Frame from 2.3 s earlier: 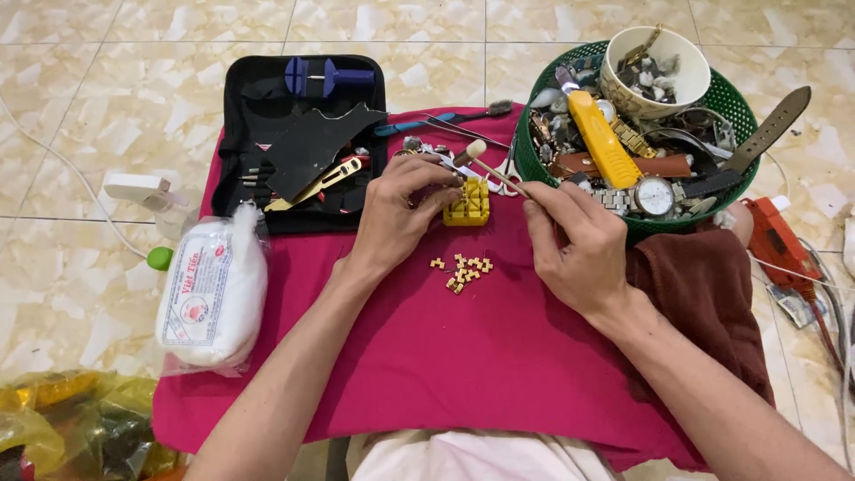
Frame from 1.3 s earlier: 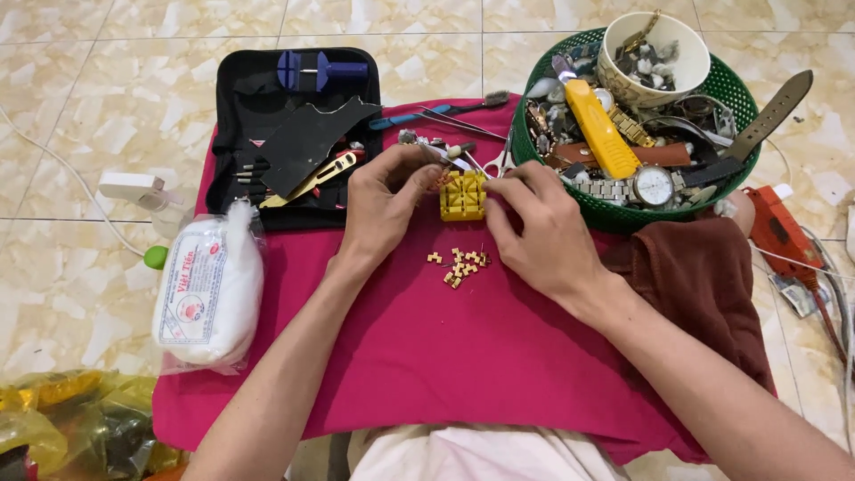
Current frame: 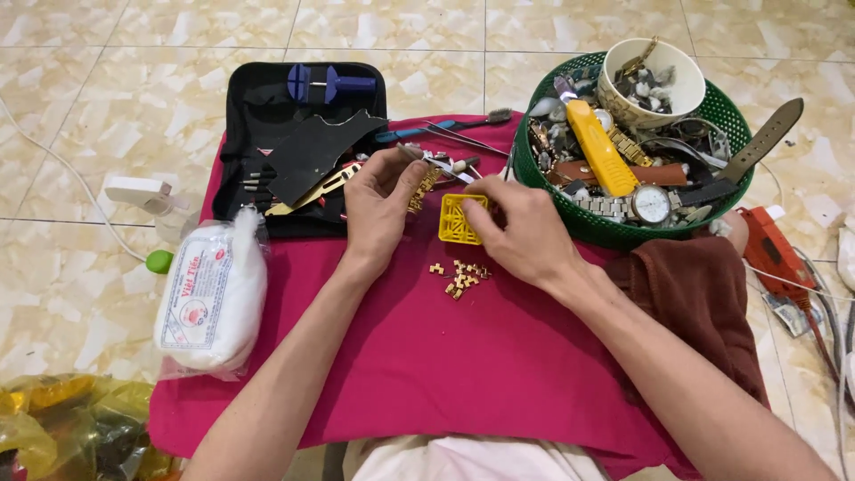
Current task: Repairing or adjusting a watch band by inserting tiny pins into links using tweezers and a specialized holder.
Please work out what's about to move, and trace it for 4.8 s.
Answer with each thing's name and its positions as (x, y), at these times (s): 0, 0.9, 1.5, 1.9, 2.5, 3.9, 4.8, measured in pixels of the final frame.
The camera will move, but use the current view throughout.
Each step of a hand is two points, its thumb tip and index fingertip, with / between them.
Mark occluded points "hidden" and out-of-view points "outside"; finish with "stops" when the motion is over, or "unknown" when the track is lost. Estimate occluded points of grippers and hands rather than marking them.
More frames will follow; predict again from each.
yellow watch band holder block: (462, 219) (460, 178) (464, 178) (474, 175) (454, 207) stops
gold link-band wristwatch: (421, 190) (419, 184) (423, 183) (425, 185) (417, 185) (417, 230) (431, 194)
thin metal pin punch: (419, 155) (414, 150) (422, 153) (424, 154) (401, 149) (408, 152) hidden
left hand: (426, 165)/(420, 153) (415, 158)/(413, 152) (420, 163)/(416, 155) (424, 163)/(420, 155) (409, 158)/(407, 146) (412, 159)/(412, 155) (434, 171)/(428, 166)
right hand: (469, 206)/(461, 195) (454, 203)/(447, 198) (454, 221)/(467, 217) (461, 219)/(463, 191) (467, 230)/(450, 180) (457, 225)/(452, 208) (455, 196)/(453, 191)

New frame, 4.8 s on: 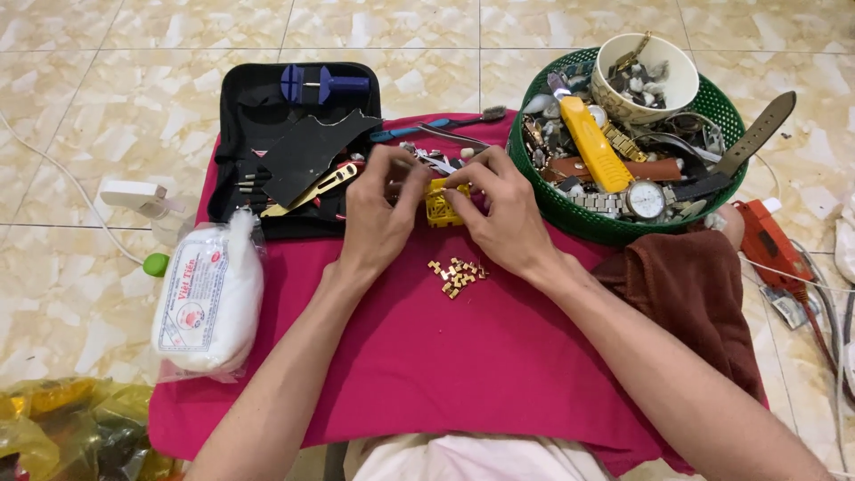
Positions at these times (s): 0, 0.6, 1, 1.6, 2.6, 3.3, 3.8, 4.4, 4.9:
yellow watch band holder block: (448, 203) (450, 203) (446, 192) (450, 185) (452, 202) stops
gold link-band wristwatch: (425, 191) (436, 180) (409, 174) (404, 185) (426, 190) (426, 199) (428, 197) (427, 187) (416, 188)
left hand: (427, 168)/(421, 163) (443, 188)/(439, 184) (426, 167)/(429, 162) (428, 167)/(431, 161) (449, 189)/(444, 179) (446, 199)/(447, 188) (442, 198)/(447, 190) (429, 201)/(431, 163) (374, 144)/(419, 146)
right hand: (448, 193)/(447, 187) (455, 180)/(453, 175) (453, 208)/(448, 175) (447, 202)/(458, 166) (465, 220)/(461, 176) (459, 199)/(451, 183) (463, 201)/(460, 194) (453, 202)/(443, 193) (419, 230)/(408, 221)

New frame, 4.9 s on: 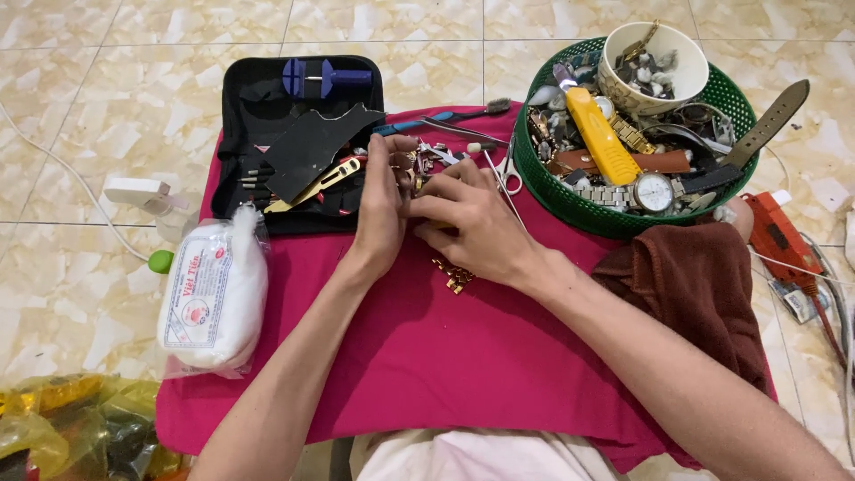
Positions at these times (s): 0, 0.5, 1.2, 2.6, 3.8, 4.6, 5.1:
thin metal pin punch: hidden (461, 156) (458, 171) (454, 171) (472, 171) stops
left hand: (374, 140)/(419, 141) (413, 208)/(440, 174) (441, 198)/(452, 191) (444, 195)/(448, 188) (443, 199)/(445, 190) (449, 195)/(446, 191) (449, 195)/(446, 192)
right hand: (419, 227)/(408, 218) (473, 160)/(469, 150) (469, 170)/(468, 161) (464, 173)/(463, 164) (489, 155)/(484, 144) (486, 160)/(473, 148) (481, 162)/(468, 149)

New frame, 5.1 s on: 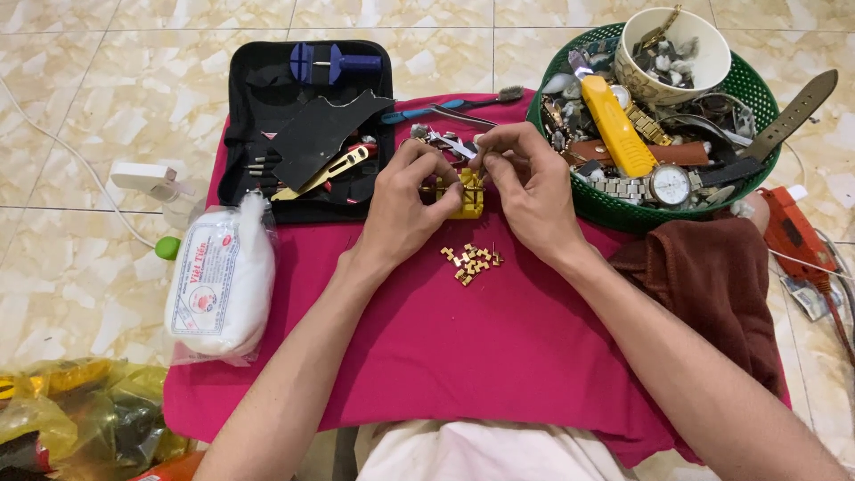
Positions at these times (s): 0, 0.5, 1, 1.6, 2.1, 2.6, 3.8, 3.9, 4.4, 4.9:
small watchmaker's hammer: (478, 140) (478, 140) (478, 140) (485, 144) (490, 147) (463, 137) (478, 152) (476, 154) (488, 158) (495, 157)
gold link-band wristwatch: (436, 187) (435, 186) (434, 187) (419, 164) (414, 156) (411, 153) (416, 146) (415, 146) stops
left hand: (457, 187)/(453, 183) (460, 189)/(458, 179) (461, 188)/(461, 182) (476, 188)/(480, 160) (474, 180)/(479, 169) (467, 182)/(470, 169) (463, 173)/(465, 159) stops
right hand: (491, 153)/(477, 140) (493, 152)/(477, 140) (489, 154)/(475, 145) (475, 159)/(467, 150) (508, 188)/(505, 177) (474, 215)/(472, 170) (495, 185)/(477, 154) (500, 180)/(491, 151) (522, 180)/(509, 170) (533, 177)/(516, 171)

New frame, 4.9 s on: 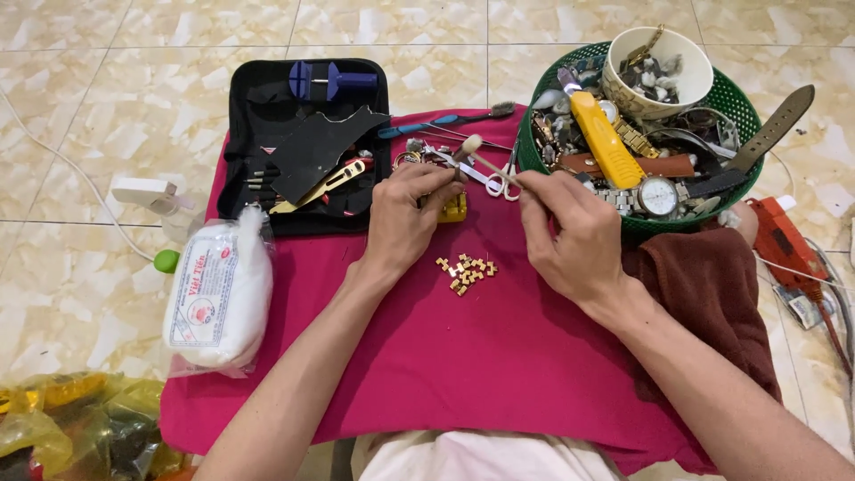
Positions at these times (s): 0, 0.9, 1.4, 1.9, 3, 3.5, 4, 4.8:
small watchmaker's hammer: (492, 167) (494, 162) (473, 167) (459, 152) stops
yellow watch band holder block: (452, 206) (452, 206) (452, 206) (445, 193) (477, 157) (474, 158) (468, 175) (453, 204)
gold link-band wristwatch: (412, 162) (423, 191) (418, 185) (413, 178) (420, 163) (421, 164) (427, 165) (435, 176)
thin metal pin punch: (460, 175) (457, 175) (444, 164) (432, 153) (399, 142) (400, 141) (406, 144) (427, 155)
left hand: (460, 184)/(463, 172) (460, 187)/(459, 176) (450, 174)/(451, 172) (440, 162)/(441, 159) (415, 147)/(413, 153) (417, 149)/(416, 154) (424, 152)/(424, 153) (439, 167)/(437, 165)
right hand: (528, 186)/(511, 180) (526, 189)/(510, 177) (512, 204)/(491, 182) (456, 204)/(457, 177) (472, 186)/(460, 188) (465, 205)/(477, 200) (469, 206)/(466, 158) (452, 185)/(452, 182)

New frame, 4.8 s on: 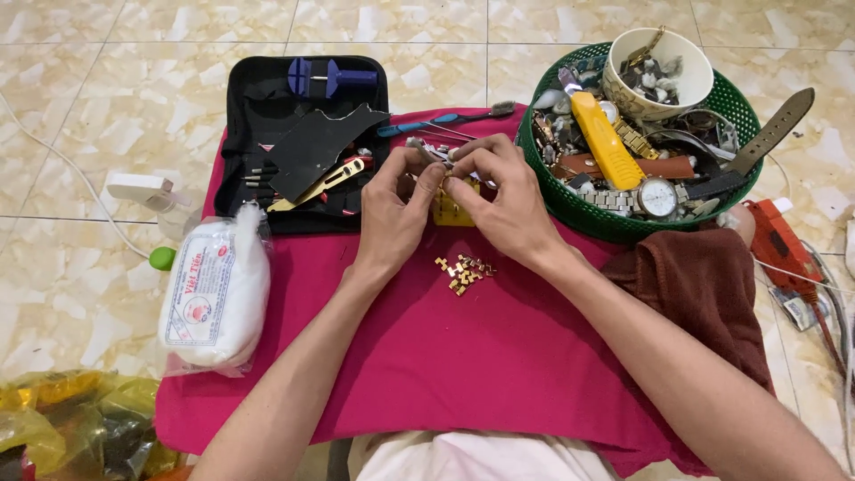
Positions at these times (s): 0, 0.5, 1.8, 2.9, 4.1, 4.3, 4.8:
gold link-band wristwatch: (436, 176) (421, 165) (443, 192) (443, 188) (434, 184) stops
left hand: (439, 167)/(438, 165) (432, 157)/(427, 165) (448, 168)/(445, 160) (439, 163)/(432, 158) (424, 156)/(418, 154) (416, 154)/(412, 151) (414, 160)/(409, 155)
right hand: (453, 186)/(453, 182) (471, 211)/(474, 207) (464, 187)/(455, 175) (467, 182)/(462, 174) (473, 189)/(463, 183) (471, 188)/(462, 181) (456, 208)/(454, 175)

